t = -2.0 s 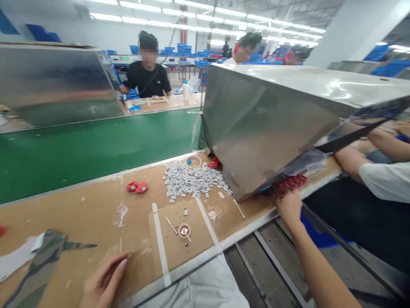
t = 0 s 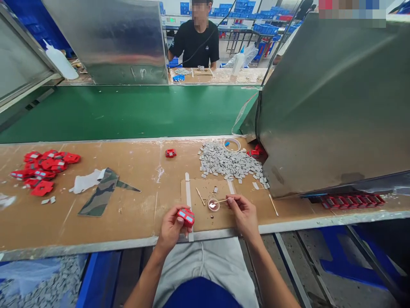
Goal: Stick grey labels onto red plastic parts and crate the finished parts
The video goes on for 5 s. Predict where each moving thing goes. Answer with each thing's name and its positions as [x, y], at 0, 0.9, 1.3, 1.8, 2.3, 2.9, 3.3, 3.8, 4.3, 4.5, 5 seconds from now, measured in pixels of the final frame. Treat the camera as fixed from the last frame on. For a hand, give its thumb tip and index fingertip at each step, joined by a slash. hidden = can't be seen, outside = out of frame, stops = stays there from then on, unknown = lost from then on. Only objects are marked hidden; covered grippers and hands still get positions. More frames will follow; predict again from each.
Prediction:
red plastic part: [186, 216] [196, 222] [194, 221] [194, 220] [193, 219] [198, 229] [197, 232] [198, 232] [199, 234] [200, 233] [201, 237]
thin wooden glue stick: [221, 201] [203, 217] [209, 215] [219, 204] stops
small grey label: hidden hidden hidden hidden [238, 177] [215, 226] [202, 225] [200, 226] [203, 231] stops
left hand: [183, 218]/[189, 210] [202, 224]/[199, 219] [200, 224]/[198, 219] [198, 222]/[197, 217] [198, 221]/[196, 217] [200, 235]/[201, 216] [200, 235]/[202, 223] [201, 233]/[202, 225] [202, 235]/[206, 225] [203, 234]/[207, 224] [202, 235]/[206, 229]
right hand: [228, 198]/[224, 198] [208, 218]/[206, 220] [218, 216]/[215, 218] [232, 198]/[229, 190] [240, 181]/[236, 184] [217, 224]/[215, 221] [202, 224]/[203, 229] [204, 224]/[204, 233] [205, 230]/[205, 236] [204, 229]/[205, 235] [205, 233]/[207, 238]

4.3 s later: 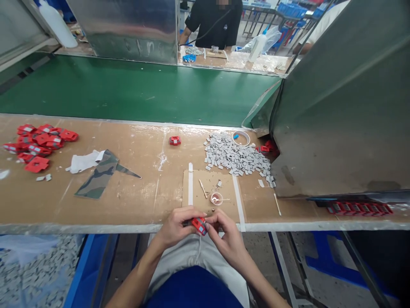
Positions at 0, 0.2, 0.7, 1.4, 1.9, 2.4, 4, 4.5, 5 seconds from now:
red plastic part: [199, 226] [200, 225] [200, 228] [208, 222] [208, 221] [208, 220] [364, 226] [351, 206] [332, 207]
left hand: [203, 228]/[208, 218] [204, 227]/[209, 217] [202, 228]/[207, 222] [202, 228]/[206, 226] [201, 226]/[205, 227] [203, 228]/[206, 213] unknown
right hand: [207, 223]/[206, 230] [206, 222]/[206, 229] [206, 226]/[208, 232] [206, 231]/[208, 218] [208, 230]/[208, 219] [212, 226]/[211, 216] [361, 232]/[350, 232] [339, 205]/[337, 206] unknown

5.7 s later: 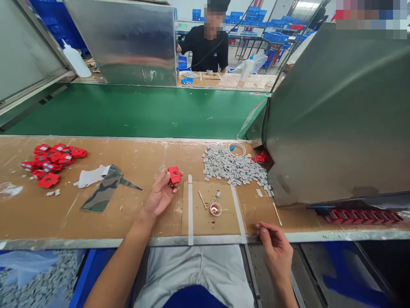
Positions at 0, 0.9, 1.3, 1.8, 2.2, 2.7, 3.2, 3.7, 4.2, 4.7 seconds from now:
red plastic part: [174, 175] [187, 221] [192, 219] [196, 221] [195, 223] [193, 220] [192, 220] [191, 218] [193, 224] [193, 230]
thin wooden glue stick: [221, 210] [222, 205] [226, 206] [205, 216] [206, 216] [220, 209] stops
small grey label: hidden hidden hidden hidden hidden hidden hidden [230, 177] [244, 213] [206, 242]
left hand: [170, 171]/[175, 170] [192, 223]/[191, 210] [196, 224]/[194, 214] [197, 226]/[200, 214] [197, 226]/[200, 215] [196, 224]/[198, 215] [195, 225]/[195, 216] [195, 223]/[193, 215] [195, 229]/[197, 215] [195, 236]/[195, 223]
right hand: [262, 228]/[259, 227] [227, 205]/[223, 205] [232, 206]/[229, 208] [210, 218]/[209, 221] [211, 217]/[209, 221] [222, 211]/[218, 207] [230, 181]/[226, 182] [231, 180]/[229, 183] [243, 214]/[243, 216] [207, 241]/[202, 244]

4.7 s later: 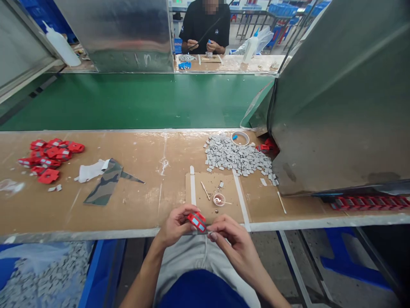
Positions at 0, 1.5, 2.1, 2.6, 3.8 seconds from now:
red plastic part: [197, 222] [201, 229] [200, 229] [198, 222] [232, 222]
small grey label: [209, 233] [206, 227] [205, 227] [200, 223] [233, 232]
left hand: [199, 228]/[198, 214] [202, 231]/[204, 220] [201, 232]/[206, 223] [189, 238]/[193, 223] [222, 231]/[230, 203]
right hand: [210, 233]/[205, 235] [207, 224]/[204, 230] [206, 228]/[204, 228] [197, 234]/[197, 221] [245, 238]/[237, 215]

